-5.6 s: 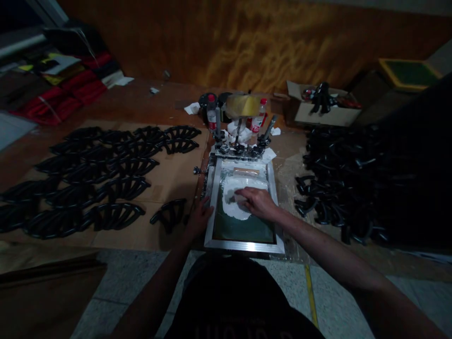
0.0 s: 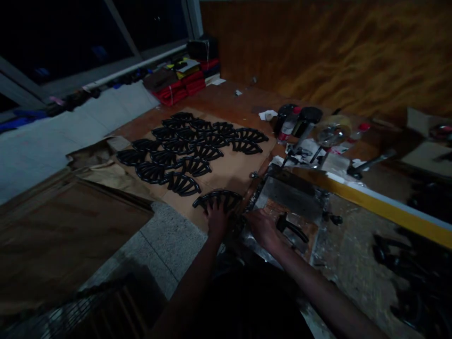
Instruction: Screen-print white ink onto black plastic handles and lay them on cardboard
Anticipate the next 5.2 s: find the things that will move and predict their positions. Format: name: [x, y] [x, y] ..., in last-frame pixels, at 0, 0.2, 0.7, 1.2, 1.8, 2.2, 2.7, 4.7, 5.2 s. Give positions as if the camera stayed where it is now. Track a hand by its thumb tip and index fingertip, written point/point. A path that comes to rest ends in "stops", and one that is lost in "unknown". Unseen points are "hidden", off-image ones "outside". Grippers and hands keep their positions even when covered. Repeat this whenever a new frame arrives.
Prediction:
aluminium screen-printing frame: [357, 191] [357, 191] [357, 191] [357, 191] [357, 191] [354, 216] [294, 234] [325, 207] [325, 207]
small ink squeegee: [336, 167] [336, 167] [336, 167] [336, 167] [336, 167] [336, 167] [309, 202] [328, 172] [328, 172]
fan-shaped bunch of black handles: [218, 200] [216, 196] [232, 160] [239, 160] stops
bunch of black handles: hidden hidden hidden hidden hidden hidden [424, 270] [440, 271] [408, 269]
left hand: [229, 210]/[223, 199] [224, 212]/[222, 200] [237, 174]/[235, 166] [245, 171]/[242, 165] [246, 173]/[246, 169] [283, 169]/[289, 169] [260, 215]/[260, 203] unknown
right hand: [249, 218]/[242, 217] [227, 211]/[229, 215] [224, 211]/[227, 206] [224, 212]/[226, 207] [251, 220]/[248, 207] [301, 242]/[294, 232] [309, 209]/[309, 198] [398, 243]/[395, 244] [385, 244]/[390, 250]

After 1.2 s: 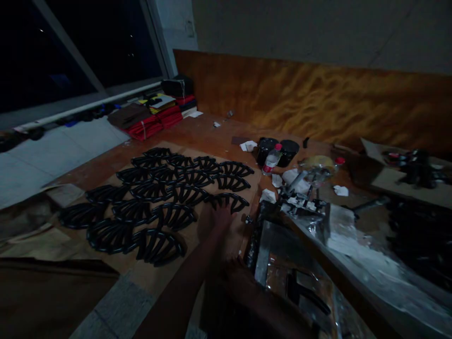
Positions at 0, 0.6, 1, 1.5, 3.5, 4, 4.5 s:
aluminium screen-printing frame: [360, 268] [360, 268] [385, 293] [307, 299] [357, 293] stops
small ink squeegee: [342, 226] [342, 226] [342, 226] [324, 267] [334, 226] stops
black plastic handle: [306, 293] [306, 295] [306, 296] hidden hidden hidden [233, 256]
bunch of black handles: hidden hidden hidden outside outside [430, 320] outside
left hand: [236, 213]/[230, 204] [239, 221]/[238, 214] [293, 241]/[294, 229] [265, 282]/[261, 260] unknown
right hand: [218, 279]/[219, 268] [256, 295]/[249, 272] [324, 319]/[310, 301] [320, 267]/[317, 252] [411, 287]/[406, 285] [393, 281]/[397, 285] [367, 303]/[362, 288]

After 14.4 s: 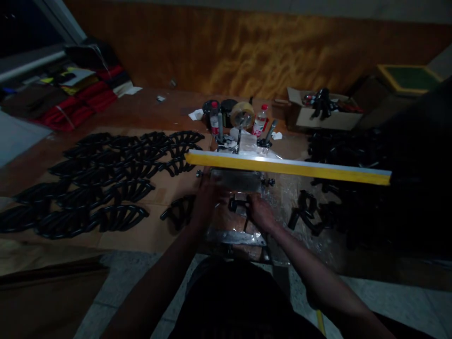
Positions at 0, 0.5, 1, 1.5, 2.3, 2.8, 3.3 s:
aluminium screen-printing frame: [265, 165] [265, 165] [265, 165] [256, 200] [246, 205] [248, 206] [267, 162]
small ink squeegee: [248, 145] [248, 145] [248, 145] [248, 145] [240, 209] [241, 176] [248, 145]
black plastic handle: [239, 204] [206, 207] [171, 210] [160, 220] stops
black plastic handle: [299, 218] [297, 216] [253, 201] hidden hidden hidden [239, 205]
right hand: [246, 206]/[247, 203] [288, 214]/[292, 214] [259, 205]/[255, 198] [273, 192]/[269, 196] [246, 213]/[240, 213] [244, 180]/[242, 166] [254, 201]/[255, 200]

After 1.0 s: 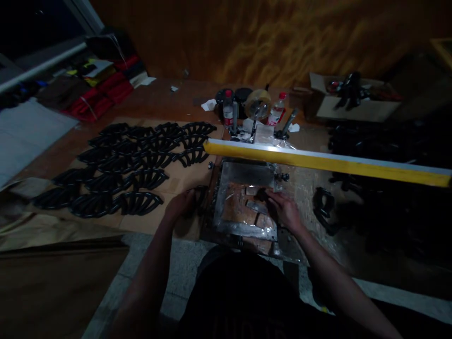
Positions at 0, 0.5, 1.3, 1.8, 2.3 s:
aluminium screen-printing frame: [286, 156] [270, 195] [258, 199] [260, 201] [284, 156]
small ink squeegee: [264, 136] [264, 136] [252, 203] [255, 169] [265, 136]
black plastic handle: [185, 200] [175, 208] stops
black plastic handle: [266, 196] hidden hidden hidden [251, 199]
left hand: [194, 191]/[193, 198] [219, 175]/[228, 179] [226, 201]/[226, 194] [224, 196]/[223, 188] [220, 152]/[227, 153]
right hand: [272, 200]/[267, 193] [288, 188]/[283, 192] [258, 208]/[252, 207] [257, 174]/[256, 159] [266, 195]/[268, 195]

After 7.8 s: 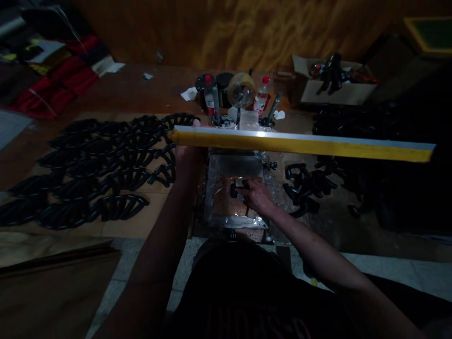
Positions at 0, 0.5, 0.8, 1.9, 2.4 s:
aluminium screen-printing frame: [268, 142] [253, 190] [246, 190] [257, 188] [266, 140]
small ink squeegee: [249, 121] [249, 121] [241, 164] [244, 148] [244, 148]
left hand: [198, 122]/[206, 136] [210, 182]/[213, 178] [215, 190]/[210, 180] [203, 175]/[212, 175] unknown
right hand: [243, 196]/[236, 189] [278, 169]/[272, 166] [245, 167]/[244, 161] [278, 138]/[277, 135] [242, 191]/[243, 189]

